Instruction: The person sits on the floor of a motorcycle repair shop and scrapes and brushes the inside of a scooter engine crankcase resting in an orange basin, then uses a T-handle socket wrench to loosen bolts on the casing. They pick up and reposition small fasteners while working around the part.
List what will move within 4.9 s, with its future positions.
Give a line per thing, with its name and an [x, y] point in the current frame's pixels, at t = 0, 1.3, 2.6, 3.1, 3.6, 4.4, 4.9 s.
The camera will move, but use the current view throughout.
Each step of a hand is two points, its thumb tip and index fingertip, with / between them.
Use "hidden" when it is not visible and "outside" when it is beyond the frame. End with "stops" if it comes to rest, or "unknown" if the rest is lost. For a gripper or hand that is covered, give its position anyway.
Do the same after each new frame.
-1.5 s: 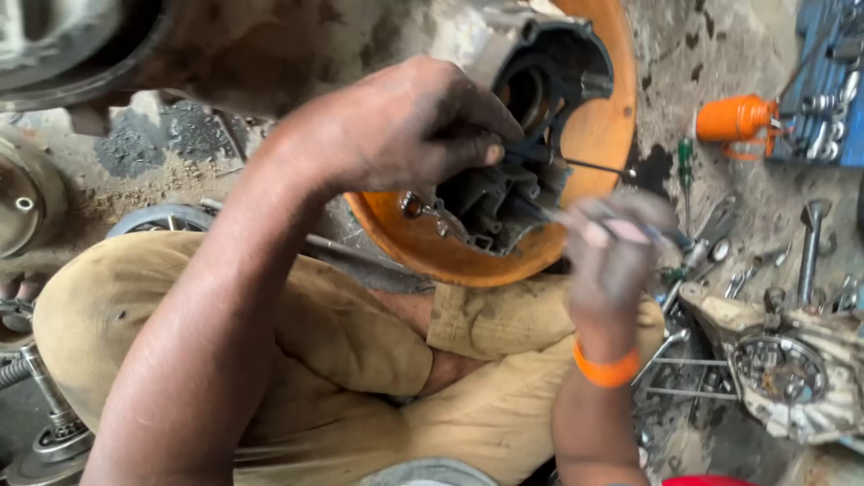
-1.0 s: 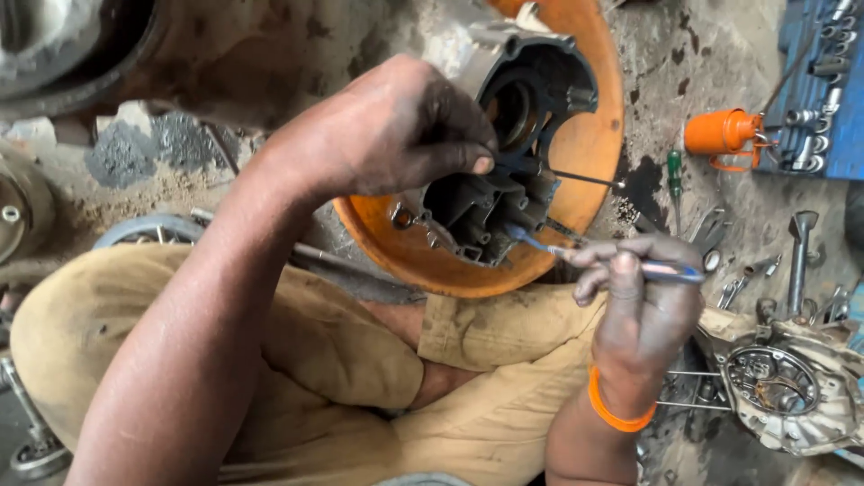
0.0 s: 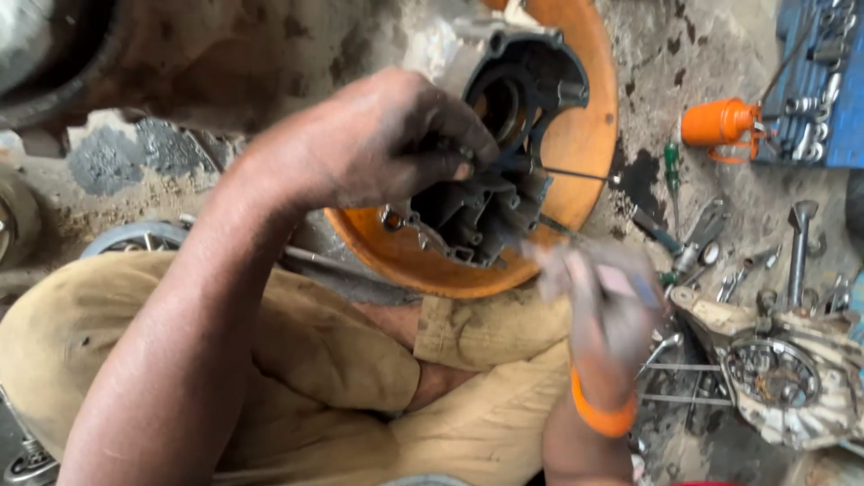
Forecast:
pink and blue toothbrush: [587, 269] [567, 287] [566, 294] [574, 275] [597, 274] [564, 245] [577, 232]
scooter engine crankcase: [358, 40] [363, 28] [355, 26] [373, 23] [362, 8] [339, 29] [340, 20]
left hand: [450, 174]/[488, 151] [454, 171]/[484, 149] [464, 178]/[467, 141] [464, 169]/[480, 149] [466, 164]/[484, 141] [459, 168]/[478, 146] [458, 161]/[472, 140]
right hand: [578, 255]/[577, 252] [571, 273]/[562, 275] [565, 276]/[557, 281] [590, 259]/[586, 264] [612, 262]/[611, 260] [562, 235]/[568, 227] [581, 225]/[591, 222]

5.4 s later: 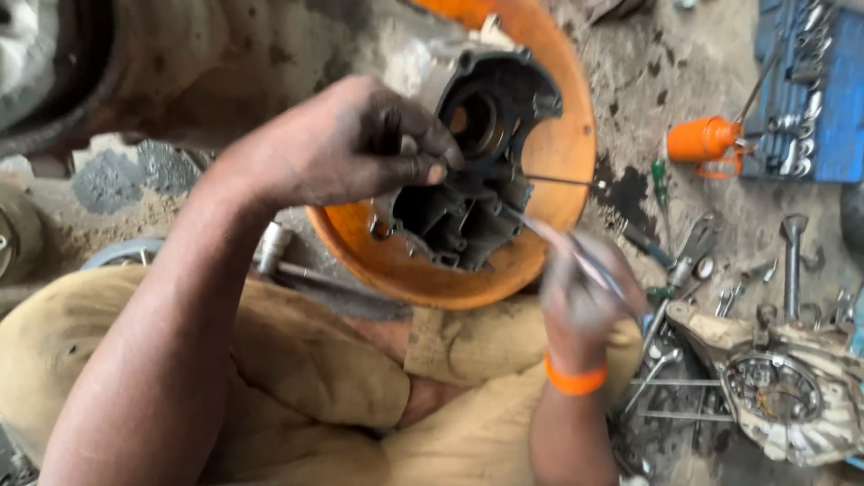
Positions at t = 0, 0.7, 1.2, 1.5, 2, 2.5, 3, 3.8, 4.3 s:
pink and blue toothbrush: [564, 247] [564, 231] [563, 250] [560, 252] [530, 223] [572, 266] [553, 244] [522, 231] [548, 258]
right hand: [563, 235]/[566, 234] [556, 222]/[550, 226] [578, 238]/[580, 223] [565, 248]/[559, 235] [523, 217]/[520, 216] [579, 251]/[578, 250] [548, 237]/[551, 230] [522, 237]/[522, 221] [542, 246]/[532, 243]

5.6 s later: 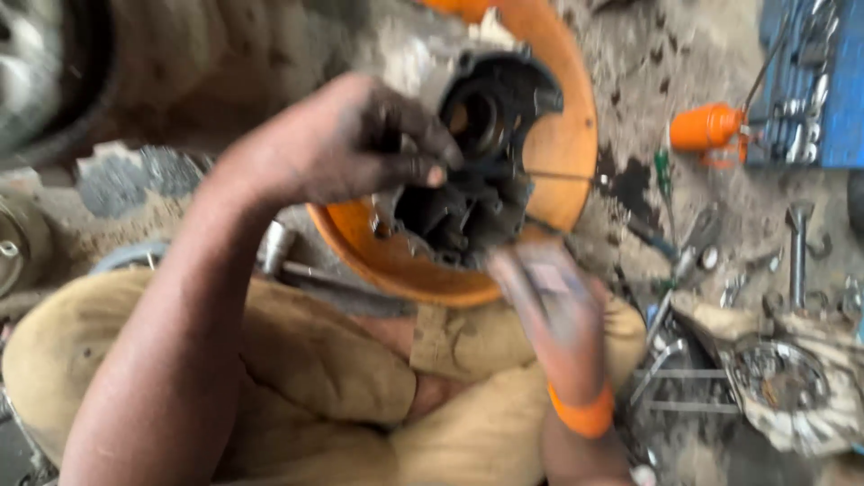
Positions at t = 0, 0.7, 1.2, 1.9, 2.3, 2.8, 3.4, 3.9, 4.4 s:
pink and blue toothbrush: [529, 273] [517, 266] [534, 238] [554, 234] [560, 224] [526, 237] [545, 251] [531, 241] [558, 240]
scooter engine crankcase: [331, 57] [334, 56] [374, 29] [383, 20] [389, 14] outside outside outside [357, 3]
left hand: [435, 184]/[453, 160] [427, 183]/[446, 163] [436, 164]/[447, 145] [409, 146]/[423, 129] [400, 145]/[421, 125] [407, 140]/[420, 125] [408, 146]/[421, 126] [423, 154]/[431, 133] [429, 159]/[438, 137]
right hand: [504, 263]/[506, 263] [500, 266]/[499, 250] [516, 236]/[527, 224] [562, 228]/[546, 236] [572, 209]/[548, 202] [512, 235]/[513, 225] [533, 246]/[547, 231] [521, 240]/[547, 233] [554, 245]/[575, 239]

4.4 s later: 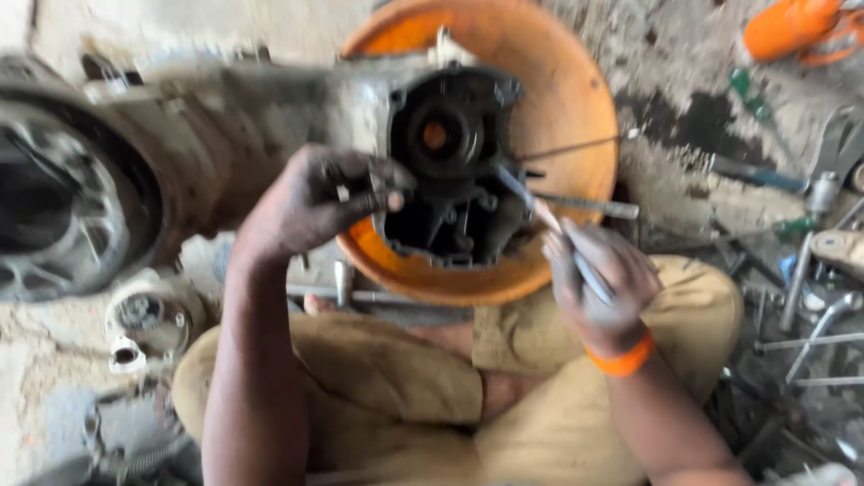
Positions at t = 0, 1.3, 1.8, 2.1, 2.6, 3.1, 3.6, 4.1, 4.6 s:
pink and blue toothbrush: [556, 229] [523, 265] [546, 239] [537, 241] [541, 240] [536, 250] [527, 251] [537, 250] [524, 251]
scooter engine crankcase: [297, 124] [324, 115] [324, 113] [325, 120] [324, 117] [325, 119] [325, 118] [325, 122] [312, 116]
left hand: [398, 204]/[406, 181] [393, 198]/[407, 177] [391, 197]/[413, 174] [386, 202]/[399, 187] [388, 208]/[400, 176] [388, 209]/[395, 184] [389, 206]/[394, 181] [380, 206]/[393, 180] [375, 205]/[385, 181]
right hand: [557, 235]/[571, 225] [514, 266]/[505, 265] [538, 240]/[525, 238] [518, 240]/[515, 238] [525, 241]/[519, 239] [526, 248]/[516, 248] [515, 251]/[507, 251] [525, 249]/[514, 251] [513, 252]/[500, 255]

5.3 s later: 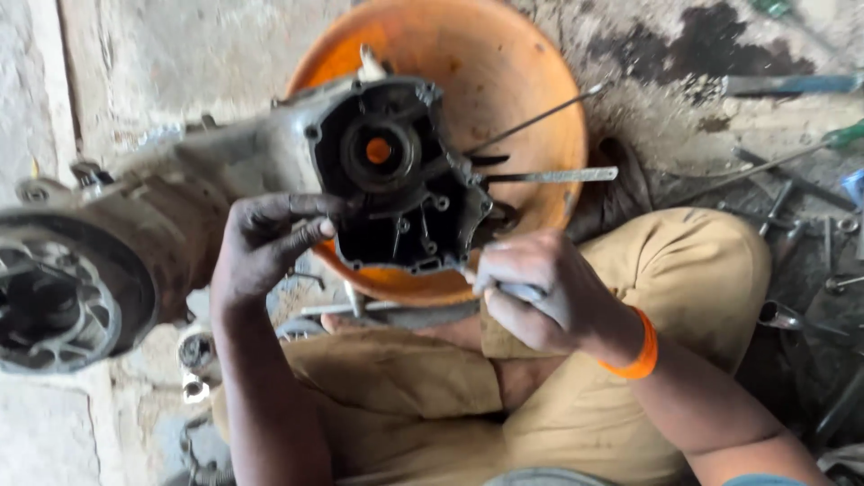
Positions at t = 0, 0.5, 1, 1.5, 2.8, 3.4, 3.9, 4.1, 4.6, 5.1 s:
pink and blue toothbrush: [497, 285] [483, 286] [472, 283] [413, 259] [418, 248] [435, 257] [417, 244] [432, 239] [424, 241] [429, 262]
scooter engine crankcase: [243, 165] [234, 182] [224, 198] [235, 201] stops
right hand: [490, 293]/[490, 293] [480, 294]/[491, 296] [475, 290]/[471, 291] [410, 254]/[403, 243] [425, 268]/[435, 244] [445, 289]/[449, 255] [416, 246]/[418, 233] [429, 235]/[431, 227] [421, 236]/[418, 229] [421, 256]/[419, 247]

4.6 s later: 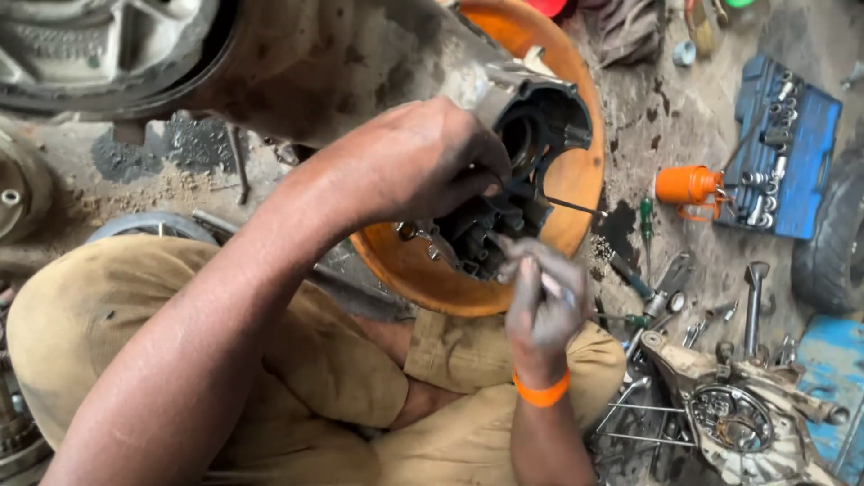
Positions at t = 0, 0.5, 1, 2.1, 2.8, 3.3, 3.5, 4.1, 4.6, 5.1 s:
pink and blue toothbrush: [529, 267] [539, 290] [537, 285] [527, 302] [541, 304] [530, 295] [507, 272] [540, 260] [529, 276] [523, 284]
scooter engine crankcase: [391, 65] [390, 63] [386, 57] [395, 57] [387, 59] [420, 60] [419, 55] [458, 30] [465, 25] [446, 26]
left hand: [487, 188]/[500, 176] [474, 187]/[498, 174] [482, 185]/[504, 179] [479, 189]/[498, 176] [473, 185]/[493, 176] [478, 184]/[496, 173] [481, 186]/[500, 176] [489, 173]/[505, 155] [478, 168]/[493, 149] [460, 167]/[470, 157]
right hand: [527, 260]/[535, 255] [531, 280]/[539, 273] [529, 270]/[537, 263] [530, 297]/[547, 287] [549, 292]/[558, 284] [521, 275]/[515, 270] [500, 253]/[491, 253] [534, 260]/[528, 251] [529, 266]/[505, 257] [521, 264]/[505, 264]

